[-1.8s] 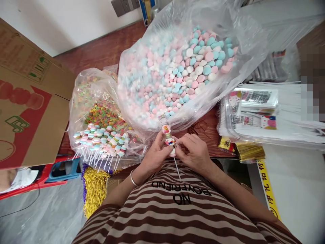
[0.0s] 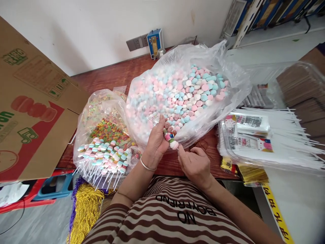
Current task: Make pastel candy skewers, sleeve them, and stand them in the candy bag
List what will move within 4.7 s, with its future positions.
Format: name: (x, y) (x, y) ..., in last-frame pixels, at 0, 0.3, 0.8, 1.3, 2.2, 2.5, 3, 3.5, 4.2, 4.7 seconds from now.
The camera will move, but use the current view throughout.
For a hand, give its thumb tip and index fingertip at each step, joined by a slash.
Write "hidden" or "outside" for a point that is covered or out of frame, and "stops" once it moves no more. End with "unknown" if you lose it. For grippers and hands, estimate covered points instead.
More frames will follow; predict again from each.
pink and white candy skewer: (170, 138) (171, 136) (175, 133) (181, 129) (182, 131) (173, 135) (184, 128) (172, 138) (183, 132) (179, 131)
clear printed candy sleeve: (163, 127) (165, 127) (171, 126) (178, 121) (175, 123) (163, 122) (179, 114) (162, 124) (175, 125) (170, 121)
left hand: (166, 112)/(168, 121) (168, 117)/(172, 121) (180, 132)/(178, 127) (181, 137)/(173, 128) (179, 136)/(177, 135) (167, 115)/(170, 115) (174, 125)/(174, 120) (166, 117)/(172, 118) (184, 121)/(189, 125) (175, 115)/(180, 122)
right hand: (179, 153)/(174, 146) (180, 148)/(175, 154) (181, 149)/(179, 155) (185, 146)/(183, 150) (187, 145)/(183, 150) (182, 148)/(179, 153) (186, 146)/(182, 151) (181, 152)/(177, 160) (192, 141)/(190, 151) (191, 146)/(189, 145)

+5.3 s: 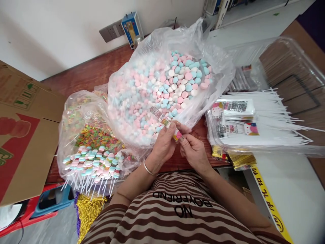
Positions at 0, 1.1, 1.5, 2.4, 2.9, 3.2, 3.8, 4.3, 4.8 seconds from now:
pink and white candy skewer: (171, 128) (176, 117) (176, 123) (171, 125) (169, 123) (159, 145) (167, 146) (176, 149) (185, 146)
clear printed candy sleeve: (166, 123) (173, 111) (172, 119) (166, 123) (166, 119) (154, 142) (168, 145) (179, 148) (187, 144)
gold twist tie: hidden hidden hidden hidden hidden hidden hidden (194, 150) (176, 154)
left hand: (173, 119)/(177, 122) (172, 131)/(173, 129) (183, 140)/(184, 140) (184, 133)/(190, 130) (181, 134)/(186, 134) (177, 159)/(178, 155) (164, 156)/(163, 162) (161, 154)/(167, 153) (169, 154)/(175, 150)
right hand: (178, 137)/(179, 144) (181, 141)/(178, 143) (187, 136)/(185, 143) (185, 137)/(184, 131) (185, 143)/(178, 134) (179, 156)/(170, 156) (201, 149)/(200, 146) (195, 162)/(194, 164) (179, 157)/(179, 160)

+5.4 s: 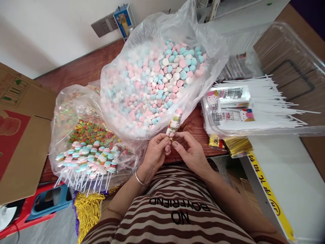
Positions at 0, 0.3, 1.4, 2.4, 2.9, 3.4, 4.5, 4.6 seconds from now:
pink and white candy skewer: (174, 124) (183, 129) (193, 171) hidden hidden hidden hidden hidden
clear printed candy sleeve: (175, 122) (186, 127) (195, 174) hidden hidden hidden hidden hidden
gold twist tie: (171, 139) (172, 140) (177, 145) hidden hidden hidden hidden hidden
clear printed candy sleeve: hidden hidden hidden hidden hidden hidden (235, 79) (261, 63)
left hand: (172, 138)/(170, 139) (172, 140)/(173, 140) (172, 142)/(182, 139) (178, 153)/(160, 119) (103, 185)/(111, 181) unknown
right hand: (174, 141)/(172, 136) (175, 141)/(174, 142) (175, 147)/(177, 151) (164, 150)/(169, 154) (117, 188)/(120, 187) (167, 162)/(167, 167) (236, 71)/(228, 76) (259, 62)/(248, 68)

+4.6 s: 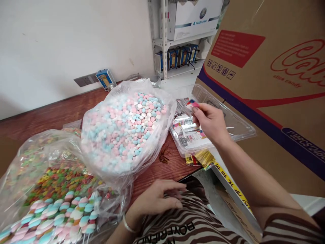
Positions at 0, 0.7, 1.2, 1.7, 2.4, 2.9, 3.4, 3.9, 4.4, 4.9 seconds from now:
clear printed candy sleeve: (190, 110) (148, 166) (144, 167) (136, 169) (131, 174) (127, 176) (113, 187) outside outside outside
left hand: (184, 207)/(187, 185) (155, 164)/(151, 162) (143, 163)/(141, 165) (132, 166)/(137, 167) (130, 168)/(134, 172) (128, 171)/(131, 170) (115, 174)/(120, 184) (58, 236)/outside outside outside
right hand: (188, 110)/(186, 112) (157, 167)/(159, 167) (152, 170)/(157, 170) (148, 177)/(147, 166) (139, 187)/(133, 175) (135, 180)/(129, 177) (128, 191)/(117, 189) (75, 239)/outside outside outside

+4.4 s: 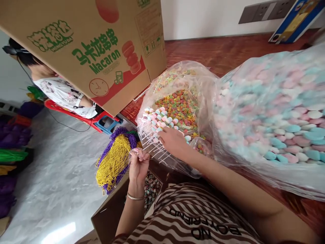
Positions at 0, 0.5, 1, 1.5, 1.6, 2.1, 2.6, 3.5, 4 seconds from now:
clear printed candy sleeve: (139, 155) (140, 149) (191, 140) (232, 147) (235, 148) (236, 148) (247, 154) (246, 150) (258, 155)
blue and white candy skewer: hidden (157, 125) (233, 153) (279, 175) (280, 175) (283, 181) (253, 181) (287, 189) (286, 186)
left hand: (134, 149)/(137, 155) (136, 142)/(139, 148) (191, 132)/(187, 140) (241, 142)/(229, 148) (244, 142)/(231, 149) (251, 147)/(232, 146) (266, 150)/(245, 152) (254, 142)/(244, 148) (267, 147)/(251, 153)
right hand: (163, 138)/(161, 139) (159, 133)/(156, 134) (281, 182)/(276, 176) outside outside outside (300, 219)/(284, 206) outside/(313, 223) outside/(298, 215)

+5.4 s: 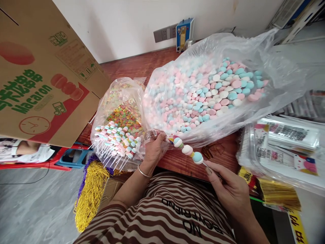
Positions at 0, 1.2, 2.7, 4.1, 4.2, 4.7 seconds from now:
clear printed candy sleeve: hidden (163, 136) (171, 130) (170, 125) (170, 122) (182, 124)
blue and white candy skewer: (186, 149) (187, 146) (184, 147) (184, 142) (184, 141) (191, 139)
right hand: (208, 170)/(201, 163) (205, 166)/(200, 162) (194, 165)/(185, 171) (195, 156)/(186, 164) (194, 156)/(185, 161) (198, 152)/(191, 159)

